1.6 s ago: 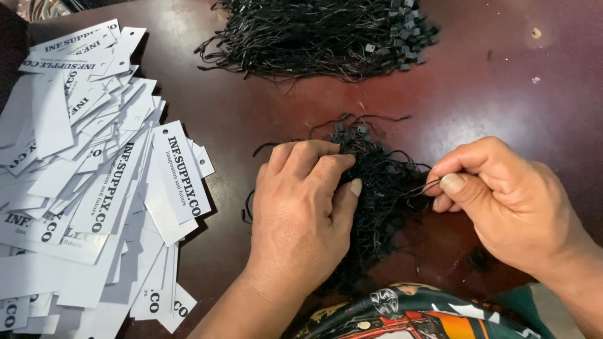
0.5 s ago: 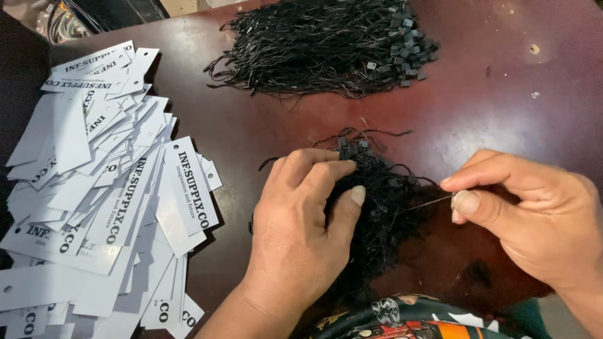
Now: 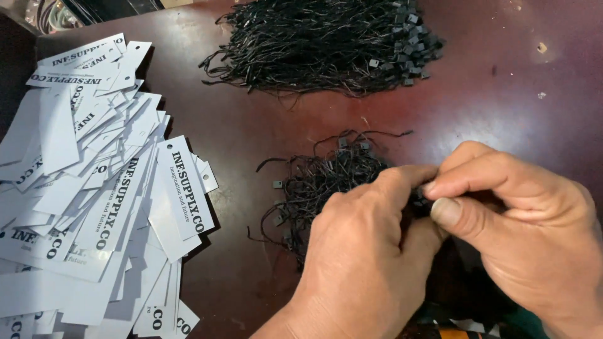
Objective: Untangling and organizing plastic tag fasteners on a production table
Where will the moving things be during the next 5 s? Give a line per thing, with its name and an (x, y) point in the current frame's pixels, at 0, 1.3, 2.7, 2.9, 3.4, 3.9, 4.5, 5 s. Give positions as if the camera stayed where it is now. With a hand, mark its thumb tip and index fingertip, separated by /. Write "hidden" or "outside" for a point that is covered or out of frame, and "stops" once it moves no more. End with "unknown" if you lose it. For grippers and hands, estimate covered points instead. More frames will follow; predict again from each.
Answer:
black string tag fastener: (421, 195) (394, 178) hidden hidden hidden (411, 191) (410, 181) (404, 186)
left hand: (437, 216)/(430, 185) (381, 177)/(385, 188) (394, 178)/(394, 196) (395, 184)/(392, 198) (402, 187)/(390, 206) (393, 200)/(388, 208) (377, 184)/(376, 204) (395, 203)/(389, 226)
right hand: (436, 208)/(435, 194) (420, 196)/(412, 119) (412, 180)/(392, 142) (411, 177)/(385, 154) (419, 179)/(390, 138) (411, 172)/(391, 140) (412, 173)/(403, 139) (403, 173)/(392, 142)

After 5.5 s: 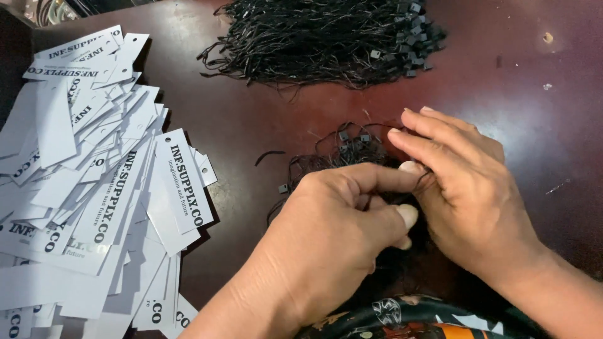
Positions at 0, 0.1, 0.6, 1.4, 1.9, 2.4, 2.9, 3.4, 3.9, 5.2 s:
black string tag fastener: (420, 179) (410, 181) (410, 186) (404, 166) (409, 182) (405, 179) (420, 182) (431, 178) (442, 193) (425, 174)
left hand: (407, 208)/(420, 201) (406, 202)/(412, 217) (387, 194)/(389, 201) (396, 194)/(404, 184) (399, 222)/(381, 228) (378, 213)/(377, 228) (397, 221)/(391, 217) (366, 197)/(360, 200) (448, 232)/(415, 185) (409, 179)/(400, 190)
right hand: (410, 173)/(397, 135) (408, 167)/(396, 135) (403, 170)/(390, 142) (401, 171)/(390, 140) (398, 171)/(387, 141) (401, 170)/(387, 140) (403, 168)/(391, 137) (415, 156)/(402, 128) (437, 159)/(424, 119) (419, 146)/(409, 126)

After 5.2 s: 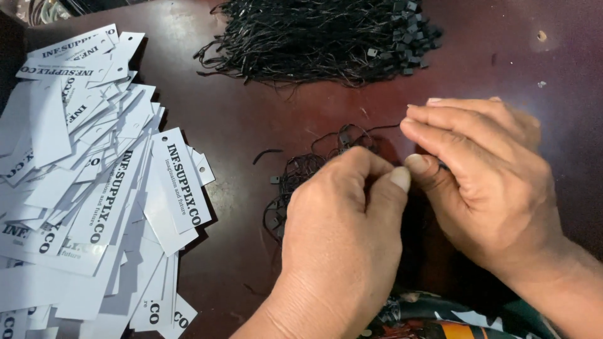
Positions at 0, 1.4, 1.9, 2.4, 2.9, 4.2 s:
black string tag fastener: (424, 170) (408, 154) (419, 142) (419, 152) (439, 175) (422, 160)
left hand: (408, 176)/(399, 187) (366, 170)/(369, 196) (374, 162)/(381, 175) (369, 168)/(371, 191) (338, 192)/(340, 199) (378, 177)/(385, 199)
right hand: (418, 143)/(408, 123) (420, 145)/(409, 115) (427, 140)/(415, 113) (423, 144)/(411, 115) (446, 135)/(431, 107) (432, 142)/(419, 115)

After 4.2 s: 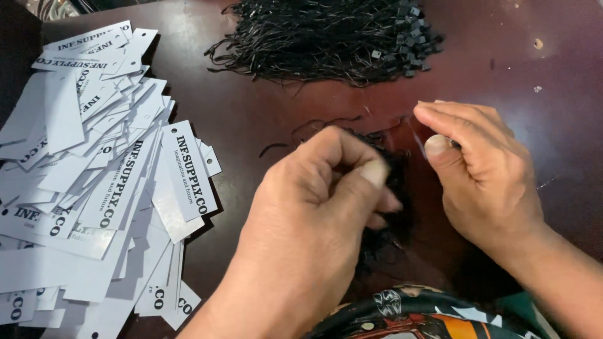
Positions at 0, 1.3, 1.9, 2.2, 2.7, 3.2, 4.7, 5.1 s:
black string tag fastener: (424, 151) (432, 163) (445, 154) (452, 167) (448, 159) (430, 132) (408, 150) (404, 154)
left hand: (382, 164)/(389, 185) (347, 174)/(353, 186) (411, 165)/(361, 116) (443, 176)/(432, 189) (476, 187)/(430, 165) (367, 156)/(367, 189) (363, 154)/(348, 185) (384, 144)/(385, 180)
right hand: (433, 136)/(421, 110) (438, 130)/(424, 108) (427, 142)/(422, 107) (455, 131)/(435, 106) (438, 131)/(430, 90) (437, 113)/(431, 89) (465, 145)/(478, 70) (410, 167)/(406, 159)

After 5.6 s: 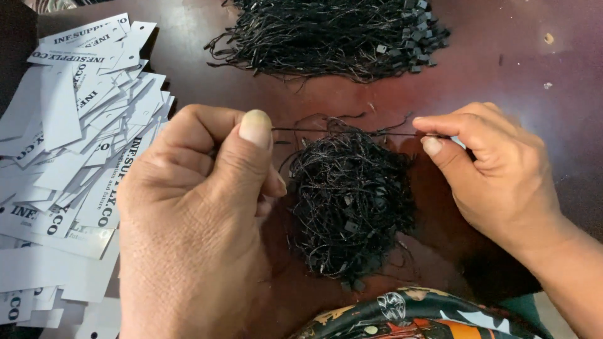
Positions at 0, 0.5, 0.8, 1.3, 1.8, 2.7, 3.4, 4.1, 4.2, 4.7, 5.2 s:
black string tag fastener: (344, 131) (347, 130) (348, 118) hidden hidden (343, 14) hidden hidden hidden hidden hidden
black string tag fastener: hidden hidden hidden hidden hidden hidden hidden (400, 153) (410, 145) (397, 163) (399, 163)
left hand: (257, 112)/(265, 155) (247, 139)/(253, 158) (247, 121)/(232, 149) (200, 55)/(224, 53) (243, 38)/(246, 40) (250, 34)/(254, 43) (375, 179)/(352, 149) (356, 174)/(349, 155) stops
right hand: (431, 137)/(421, 128) (450, 124)/(443, 121) (457, 105)/(453, 101) unknown

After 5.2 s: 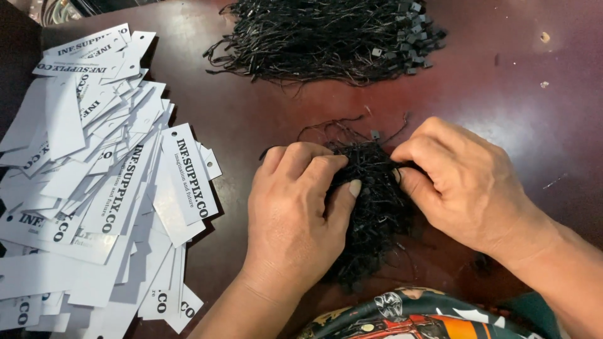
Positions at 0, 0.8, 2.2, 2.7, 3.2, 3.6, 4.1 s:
black string tag fastener: (396, 167) (396, 169) (427, 148) (432, 148) (424, 149) (447, 146) (433, 161)
left hand: (351, 179)/(344, 162) (353, 179)/(343, 162) (354, 181)/(340, 168) (352, 179)/(341, 166) (353, 179)/(342, 166) (342, 158)/(316, 122) (426, 171)/(454, 130)
right hand: (403, 165)/(400, 157) (404, 168)/(402, 165) (448, 136)/(448, 130) (453, 130)/(470, 121) (463, 125)/(467, 124) (474, 132)/(481, 124) (451, 156)/(457, 142)

